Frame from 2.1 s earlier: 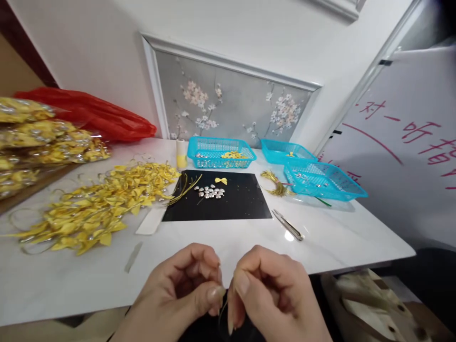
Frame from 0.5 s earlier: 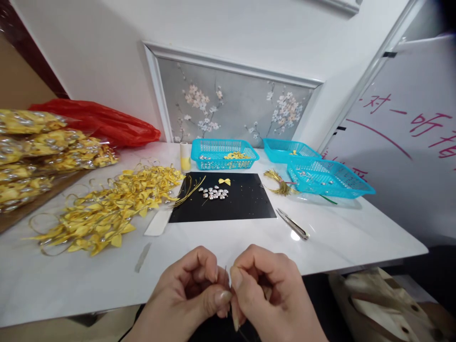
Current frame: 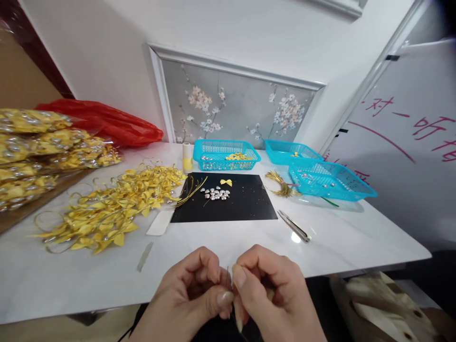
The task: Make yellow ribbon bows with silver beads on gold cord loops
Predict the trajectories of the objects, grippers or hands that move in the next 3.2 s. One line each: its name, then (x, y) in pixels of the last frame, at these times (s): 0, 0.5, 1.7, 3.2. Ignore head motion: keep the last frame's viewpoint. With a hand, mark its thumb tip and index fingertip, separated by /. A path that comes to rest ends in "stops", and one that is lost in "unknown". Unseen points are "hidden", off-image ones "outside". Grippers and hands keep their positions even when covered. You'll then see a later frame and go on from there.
thin yellow thread: (241, 332) (238, 333) (227, 314) (241, 331)
left hand: (233, 290)/(214, 291) (229, 287)/(214, 289) (207, 272)/(225, 273) (221, 265)/(223, 266)
right hand: (226, 271)/(236, 297) (226, 270)/(227, 299) (220, 273)/(219, 291) (215, 275)/(225, 292)

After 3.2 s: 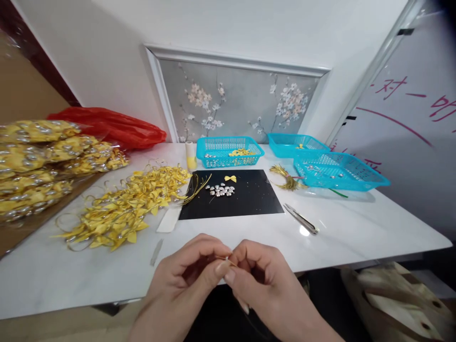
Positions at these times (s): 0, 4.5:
thin yellow thread: (248, 319) (270, 295)
left hand: (226, 258)/(228, 258) (215, 246)/(216, 244)
right hand: (221, 267)/(231, 283) (296, 262)/(281, 249)

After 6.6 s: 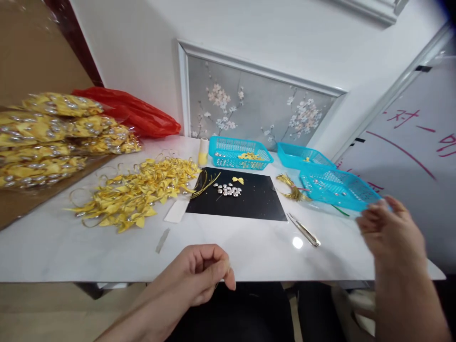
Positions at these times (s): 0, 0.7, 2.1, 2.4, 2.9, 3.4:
sewing needle: hidden (242, 257) (248, 245) (247, 248) (243, 210) (244, 199)
thin yellow thread: (342, 207) hidden (236, 260) (223, 254) (240, 236) (235, 219)
left hand: (239, 259)/(229, 281) (235, 242)/(241, 256) (238, 254)/(219, 284) (219, 239)/(208, 263) (245, 240)/(242, 260) (239, 222)/(236, 231)

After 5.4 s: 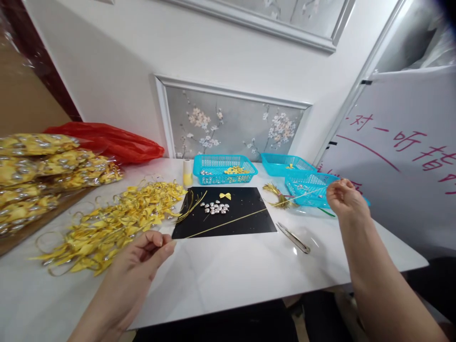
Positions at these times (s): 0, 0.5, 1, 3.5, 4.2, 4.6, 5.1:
yellow ribbon bow: (225, 196) (225, 196) (225, 196) (214, 195) (241, 207) (230, 211) (221, 212)
metal thread snips: (294, 238) (294, 238) (292, 237) (297, 229) stops
sewing needle: hidden hidden hidden hidden hidden (238, 217) (225, 217)
left hand: (177, 238)/(162, 247) (198, 271)/(196, 274) (173, 255)/(172, 250) (200, 211)/(206, 220) (234, 213)/(232, 220) (226, 224)/(223, 218) (216, 231)/(219, 220)
right hand: (342, 172)/(338, 171) (352, 224)/(353, 223) (298, 242)/(302, 248) (224, 200)/(225, 202) (234, 219)/(235, 233) (250, 217)/(238, 213) (236, 219)/(224, 218)

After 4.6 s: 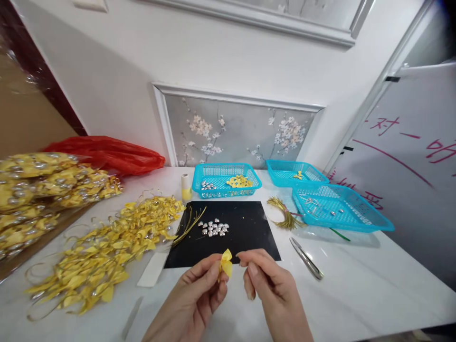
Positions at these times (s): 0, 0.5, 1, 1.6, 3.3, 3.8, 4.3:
yellow ribbon bow: (226, 263) (217, 256) (218, 254) (224, 266) (221, 261) (197, 253) (223, 268)
sewing needle: (236, 264) (222, 258) hidden hidden hidden hidden (267, 277)
thin yellow thread: hidden hidden hidden hidden hidden (226, 260) (246, 275)
left hand: (224, 265)/(220, 258) (213, 267)/(216, 256) (216, 259)/(214, 254) (221, 262)/(221, 261) (218, 264)/(226, 264) (192, 255)/(195, 253) (216, 265)/(226, 264)
right hand: (251, 264)/(236, 258) (235, 261)/(220, 261) (237, 269)/(218, 265) (242, 269)/(224, 278) (235, 269)/(221, 280) unknown

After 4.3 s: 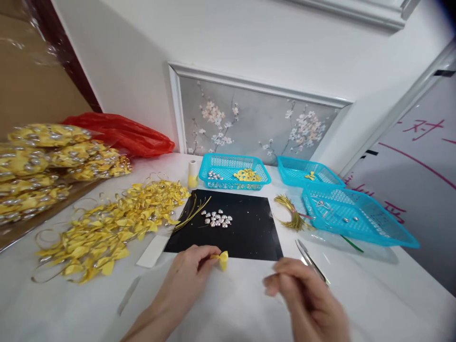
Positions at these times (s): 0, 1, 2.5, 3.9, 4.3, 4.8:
yellow ribbon bow: (222, 259) (218, 260) (220, 262) (236, 269) (237, 280) (228, 270)
sewing needle: (269, 276) (237, 278) hidden hidden hidden hidden
thin yellow thread: (246, 271) (296, 290) (239, 277) hidden (235, 297) (228, 287)
silver bead: hidden hidden (213, 261) (228, 275) (229, 286) (223, 279)
left hand: (214, 255)/(225, 255) (220, 225)/(223, 226) (217, 261)/(219, 263) (225, 275)/(230, 285) (227, 286)/(230, 293) (217, 278)/(226, 282)
right hand: (290, 276)/(282, 273) (245, 274)/(234, 282) (280, 276)/(271, 286) unknown

